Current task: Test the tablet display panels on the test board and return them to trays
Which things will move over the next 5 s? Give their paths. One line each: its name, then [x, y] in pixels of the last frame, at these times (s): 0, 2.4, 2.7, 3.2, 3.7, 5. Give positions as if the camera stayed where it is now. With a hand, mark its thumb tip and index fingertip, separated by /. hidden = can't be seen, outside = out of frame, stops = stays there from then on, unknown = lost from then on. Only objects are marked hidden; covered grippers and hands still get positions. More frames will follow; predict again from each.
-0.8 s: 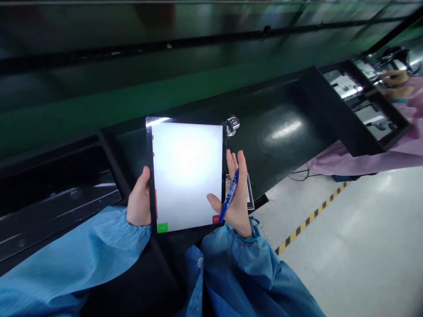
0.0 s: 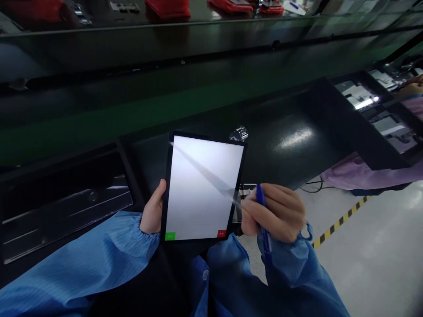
tablet display panel: [203, 188] [197, 206] [197, 204] [196, 204] [203, 200] hidden
blue pen: [264, 222] [246, 149] [266, 154] [219, 209] [259, 203] [229, 202]
clear protective film: [208, 176] [156, 142] [204, 207] [199, 197] [195, 193] hidden
left hand: [166, 180]/[184, 178] [178, 178]/[196, 175] [178, 177]/[198, 183] [177, 177]/[195, 178] [167, 178]/[181, 177] unknown
right hand: [246, 202]/[244, 211] [244, 136]/[224, 134] [264, 137]/[248, 137] [201, 203]/[195, 190] [250, 189]/[246, 187] [224, 200]/[225, 198]

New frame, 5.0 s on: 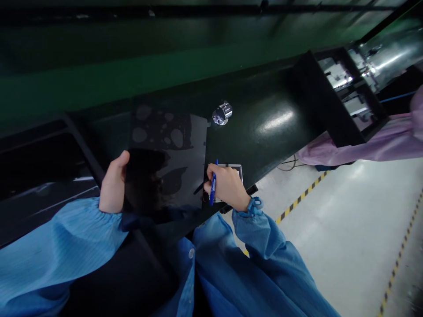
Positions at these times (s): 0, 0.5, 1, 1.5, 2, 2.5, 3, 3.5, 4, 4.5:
tablet display panel: [40, 183] [40, 183] [40, 183] [31, 186] [1, 174] hidden [184, 213] [228, 183] [171, 165] [178, 168]
blue pen: [213, 184] [230, 122] [255, 164] [251, 178] [249, 185] [243, 185] [270, 182] [307, 207] [235, 182] [240, 179]
test circuit board: [226, 182] [226, 182] [226, 182] [226, 182] [227, 184] [231, 172] [233, 172] [234, 170] [236, 169] [228, 174]
right hand: [209, 182]/[210, 180] [226, 114]/[225, 114] [244, 153]/[244, 152] [242, 169]/[242, 165] [236, 177]/[237, 170] [228, 181]/[229, 169] [244, 173]/[240, 142] [275, 181]/[271, 167] [223, 166]/[220, 153] [228, 169]/[229, 152]

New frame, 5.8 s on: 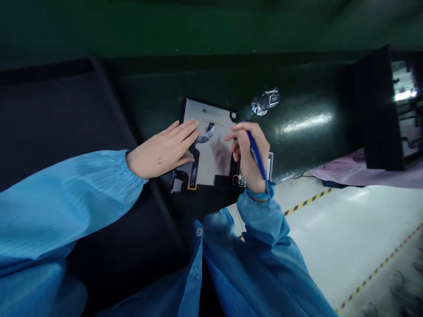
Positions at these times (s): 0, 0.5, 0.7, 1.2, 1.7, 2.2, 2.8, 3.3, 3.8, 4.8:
tablet display panel: [206, 148] [211, 152] [218, 155] [206, 151] [207, 149] [206, 150] [206, 149] [206, 151] [210, 153] [215, 154]
blue pen: [257, 156] [270, 153] [281, 161] [267, 170] [269, 170] [268, 169] [265, 168] [260, 167] [244, 179] [279, 174]
test circuit board: [255, 169] [255, 169] [255, 169] [256, 172] [258, 172] [259, 173] [260, 173] [261, 174] [272, 177] [272, 177]
left hand: [194, 157]/[201, 132] [228, 150]/[230, 153] [245, 166]/[245, 167] [237, 167]/[235, 164] [238, 170]/[236, 166] [238, 169]/[232, 169] [240, 169]/[233, 169] [238, 168]/[235, 164] [177, 139]/[180, 138] [184, 128]/[197, 134]
right hand: [232, 134]/[229, 135] [237, 140]/[252, 141] [252, 155]/[260, 152] [260, 155]/[255, 149] [260, 155]/[254, 152] [257, 157]/[253, 152] [250, 162]/[253, 153] [242, 165]/[251, 150] [221, 201]/[236, 150] [269, 155]/[261, 141]

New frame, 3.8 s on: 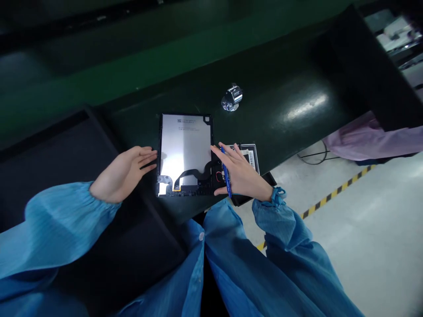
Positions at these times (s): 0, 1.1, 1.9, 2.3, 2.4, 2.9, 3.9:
tablet display panel: [186, 154] [189, 154] [187, 153] [190, 149] [190, 148] [190, 146] [200, 154]
blue pen: [225, 172] [247, 157] [254, 165] [238, 167] [238, 167] [229, 170] [278, 170]
clear protective film: hidden [189, 154] [187, 152] [189, 148] [190, 148] [190, 146] [201, 138]
left hand: [150, 149]/[156, 148] [156, 139]/[174, 141] [155, 145]/[161, 146] [154, 138]/[172, 139] [155, 137]/[174, 139] [154, 138]/[167, 140] [156, 144]/[174, 151]
right hand: [210, 197]/[209, 146] [229, 142]/[223, 132] [249, 150]/[248, 160] [221, 164]/[246, 123] [222, 162]/[245, 123] [207, 165]/[242, 126] [247, 161]/[252, 162]

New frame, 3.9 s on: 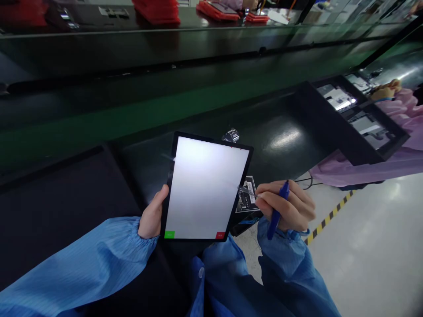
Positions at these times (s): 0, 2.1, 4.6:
tablet display panel: [206, 188] hidden [186, 174]
blue pen: [278, 210] [239, 153] [250, 194]
clear protective film: [211, 178] [163, 160] [186, 174]
right hand: [253, 201]/[256, 200] [228, 141]/[219, 141] [243, 182]/[238, 182]

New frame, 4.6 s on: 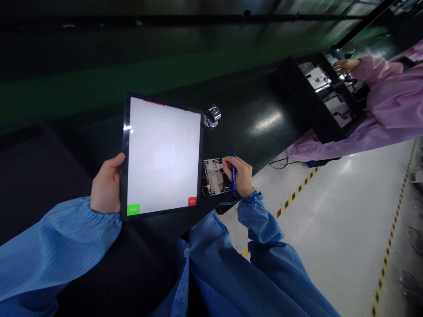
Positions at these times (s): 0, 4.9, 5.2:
blue pen: [233, 173] hidden [221, 193]

